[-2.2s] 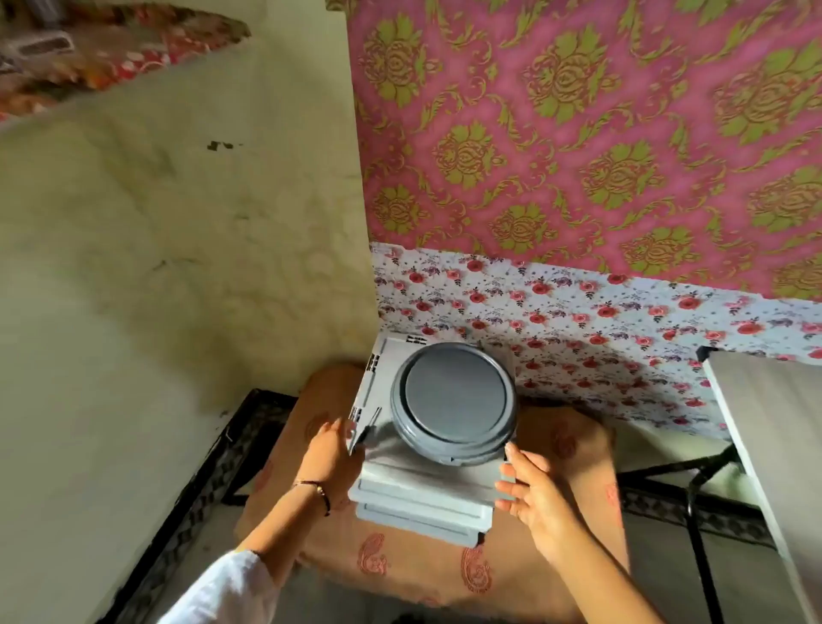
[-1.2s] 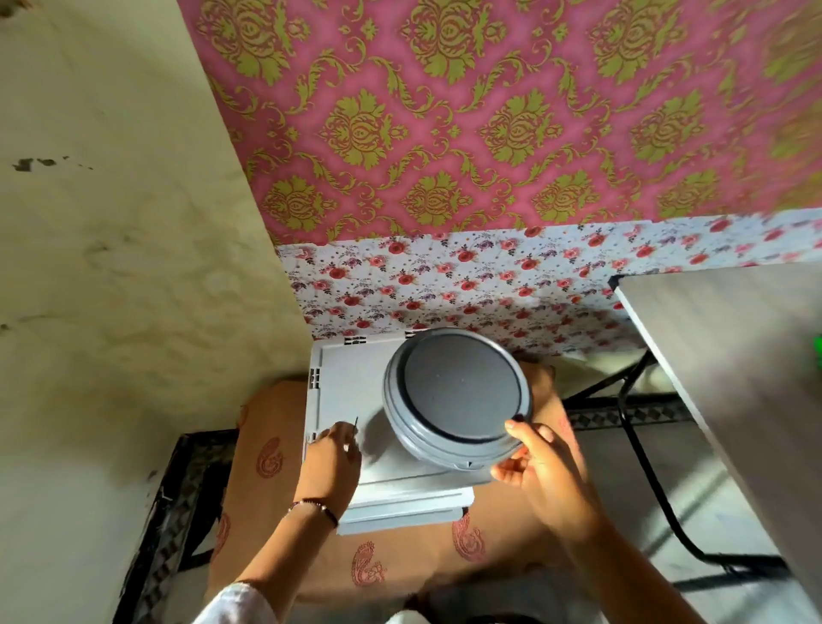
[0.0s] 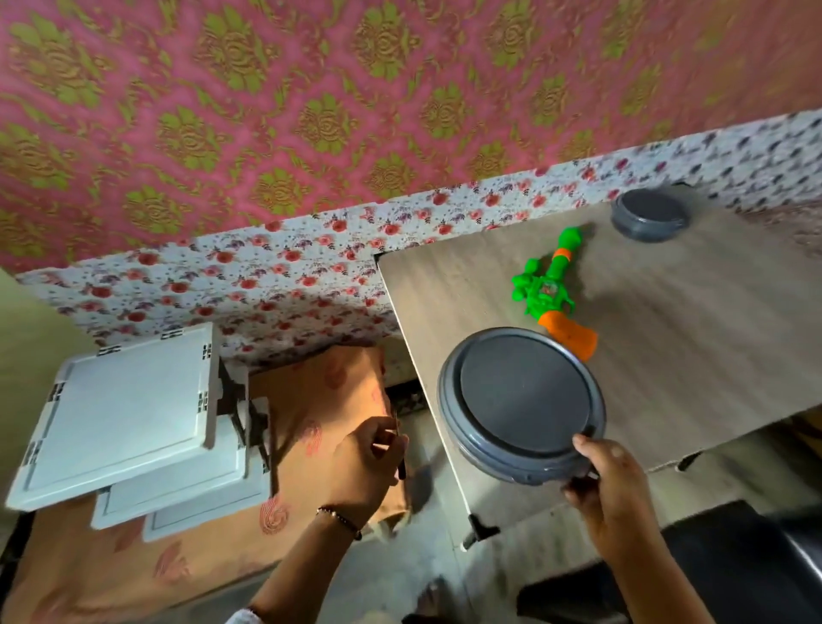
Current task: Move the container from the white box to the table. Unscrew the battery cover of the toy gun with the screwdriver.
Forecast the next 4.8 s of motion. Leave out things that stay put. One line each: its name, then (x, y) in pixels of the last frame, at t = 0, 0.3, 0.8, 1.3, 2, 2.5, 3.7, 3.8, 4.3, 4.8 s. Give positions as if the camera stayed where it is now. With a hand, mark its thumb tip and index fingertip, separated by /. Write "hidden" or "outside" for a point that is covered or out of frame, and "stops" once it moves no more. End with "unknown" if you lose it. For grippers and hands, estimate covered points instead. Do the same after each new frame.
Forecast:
large round container with grey lid: (521, 404) (510, 365) (525, 324) (590, 274) (728, 262) (749, 258) (715, 281) stops
small black-handled screwdriver: (398, 450) (394, 415) (398, 374) (480, 321) (644, 274) (651, 275) (581, 302) (588, 299) (608, 306) (607, 287)
left hand: (400, 437)/(399, 427) (393, 405)/(393, 396) (399, 367)/(397, 364) (477, 312)/(468, 295) (639, 271)/(629, 250) (648, 270)/(637, 250) (576, 297)/(577, 293) (584, 299)/(590, 296) (614, 308)/(621, 308) (580, 313)/(569, 334)
right hand: (573, 438)/(580, 450) (562, 389)/(571, 401) (575, 349)/(580, 360) (633, 291)/(642, 297) (765, 278)/(774, 283) (781, 286)/(783, 292) (599, 296)/(602, 305) (603, 294)/(603, 306) (604, 301)/(606, 307) (611, 287)/(612, 287)

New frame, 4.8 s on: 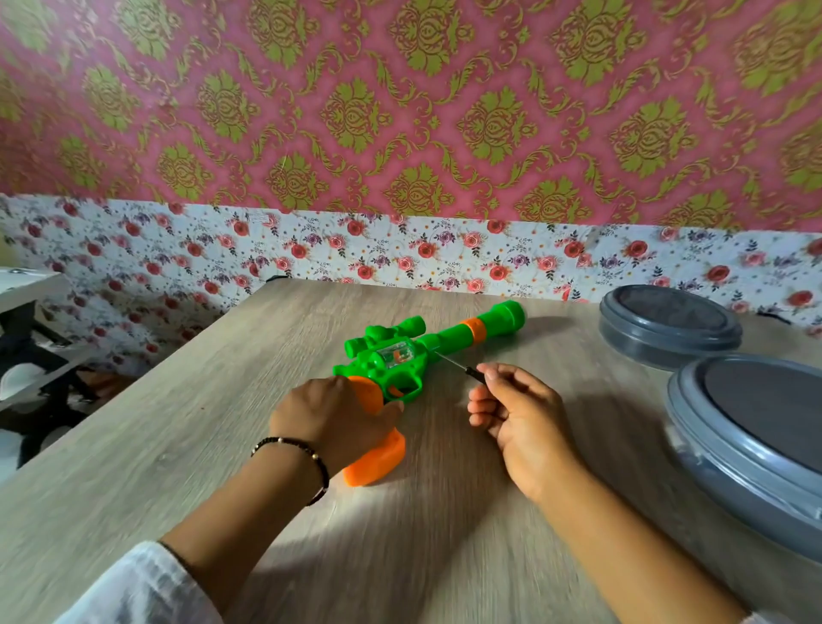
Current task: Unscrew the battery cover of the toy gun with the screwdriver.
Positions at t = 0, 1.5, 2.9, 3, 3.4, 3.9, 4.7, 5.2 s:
small black-handled screwdriver: (471, 372) (406, 410) (408, 431) (411, 428) (410, 429) (411, 427) (414, 428) (406, 433)
green and orange toy gun: (398, 360) (393, 336) (407, 341) stops
left hand: (402, 397)/(348, 419) (341, 340)/(402, 364) (360, 353)/(395, 350) (361, 354)/(395, 354) (359, 353)/(399, 348) (357, 354)/(402, 348) (366, 355)/(409, 354) (363, 358)/(407, 350)
right hand: (482, 375)/(475, 370) (410, 410)/(395, 400) (412, 426)/(421, 430) (411, 422)/(420, 422) (409, 432)/(420, 429) (409, 436)/(415, 431) (405, 432)/(421, 428) (416, 422)/(426, 443)

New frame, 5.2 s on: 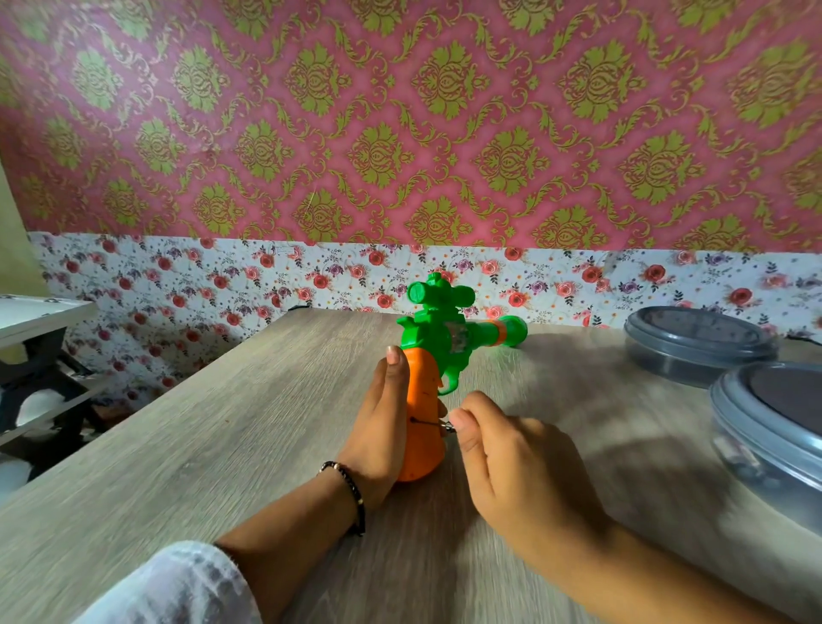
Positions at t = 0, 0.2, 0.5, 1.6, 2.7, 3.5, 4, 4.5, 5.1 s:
small black-handled screwdriver: (446, 426) (441, 425) (457, 422) (438, 430) (449, 431) (456, 427) (453, 428) (443, 429) (465, 433)
right hand: (457, 412)/(466, 438) (452, 417)/(460, 434) (440, 418)/(447, 427) (447, 425)/(468, 453) (432, 446)/(447, 424) (440, 435)/(448, 424) (446, 434)/(459, 430) (456, 419)/(480, 440) (435, 424)/(449, 436)

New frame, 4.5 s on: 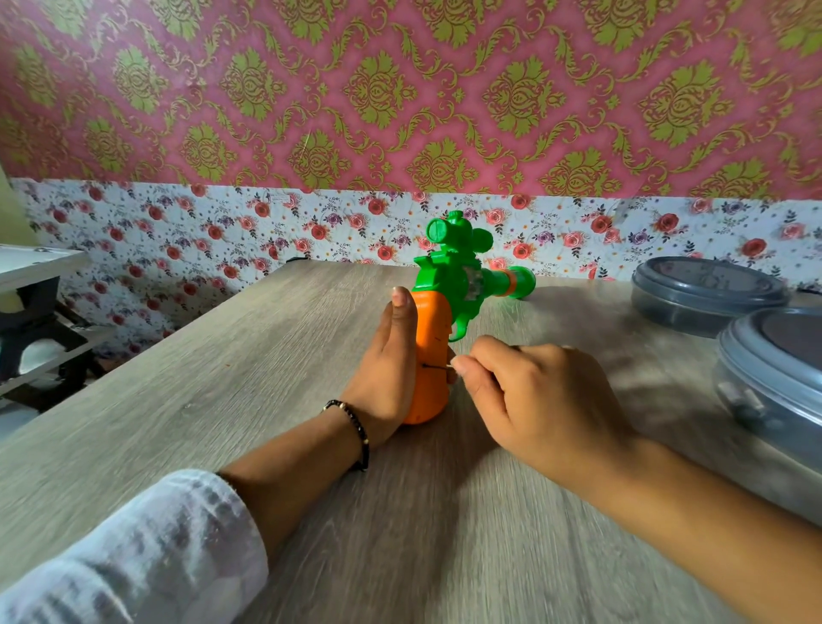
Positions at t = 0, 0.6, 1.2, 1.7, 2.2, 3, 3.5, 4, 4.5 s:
small black-handled screwdriver: (447, 368) (469, 371) (469, 356) (452, 364) (453, 359) (450, 366) (466, 362) (463, 360) (451, 366)
right hand: (461, 357)/(484, 380) (439, 361)/(453, 375) (453, 359)/(474, 359) (456, 352)/(484, 372) (457, 347)/(482, 361) (458, 356)/(487, 373) (451, 368)/(463, 361) (456, 352)/(480, 368) (456, 352)/(482, 370)

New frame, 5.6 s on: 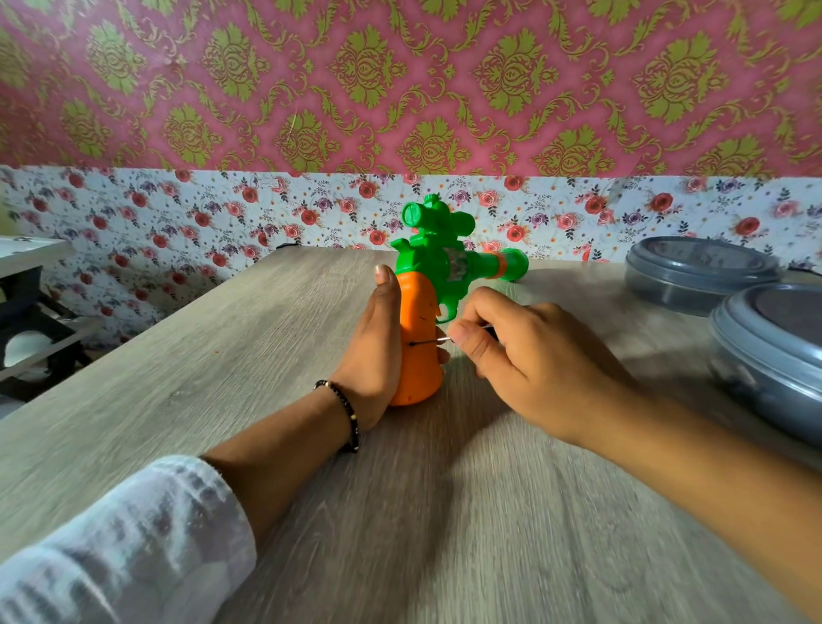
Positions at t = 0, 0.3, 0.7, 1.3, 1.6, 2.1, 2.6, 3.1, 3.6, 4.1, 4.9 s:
left hand: (383, 263)/(426, 286) (387, 272)/(429, 286) (393, 257)/(424, 285) (392, 251)/(422, 284) (388, 271)/(431, 285) (388, 269)/(432, 289) (388, 257)/(432, 285) (388, 266)/(433, 290) (379, 269)/(435, 292) (388, 261)/(434, 289) (398, 253)/(425, 283)
right hand: (452, 326)/(470, 337) (444, 342)/(466, 346) (435, 351)/(450, 340) (439, 332)/(461, 344) (446, 344)/(472, 345) (447, 336)/(475, 360) (451, 310)/(468, 332) (448, 315)/(457, 336) (446, 334)/(463, 340) (444, 345)/(462, 346) (442, 336)/(454, 337)

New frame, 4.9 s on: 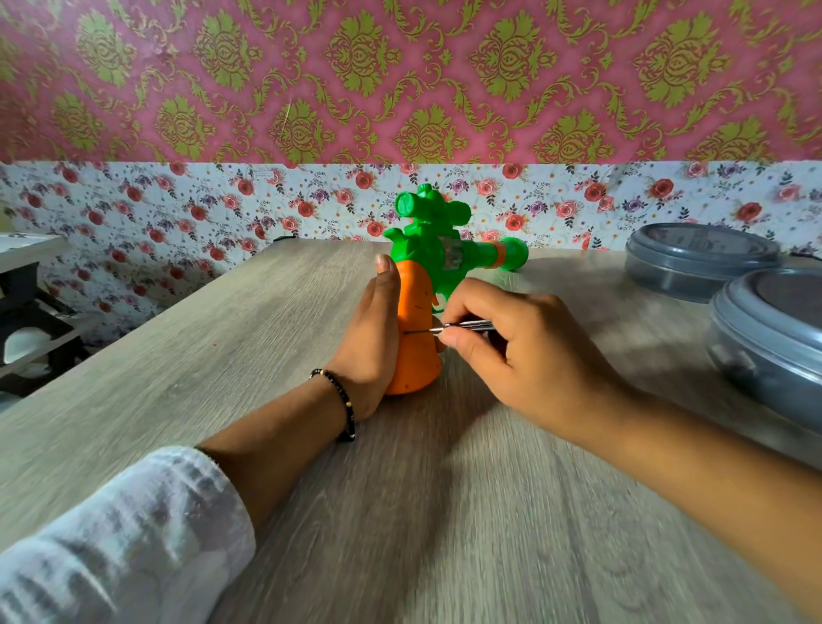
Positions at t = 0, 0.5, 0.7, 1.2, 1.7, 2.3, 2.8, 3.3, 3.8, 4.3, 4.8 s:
small black-handled screwdriver: (456, 327) (456, 325) (455, 327) (455, 330) (453, 335) (454, 338) (479, 314) (472, 292) (396, 304) (392, 312) (393, 333)
green and orange toy gun: (428, 261) (429, 260) (429, 260) (428, 261) (430, 261) (430, 262) (421, 261) (410, 260) (396, 263) stops
left hand: (394, 241)/(423, 273) (397, 248)/(420, 274) (396, 248)/(415, 273) (389, 248)/(411, 274) (386, 245)/(410, 267) (392, 244)/(418, 267) (371, 256)/(436, 286) (353, 260)/(429, 282) (342, 275)/(419, 286) stops
right hand: (440, 325)/(452, 326) (441, 326)/(453, 328) (437, 331)/(444, 329) (440, 337)/(444, 328) (438, 336)/(454, 335) (438, 336)/(476, 352) (454, 323)/(457, 316) (448, 290)/(425, 293) (378, 307)/(376, 303) (381, 300)/(382, 318) (403, 331)/(398, 328)

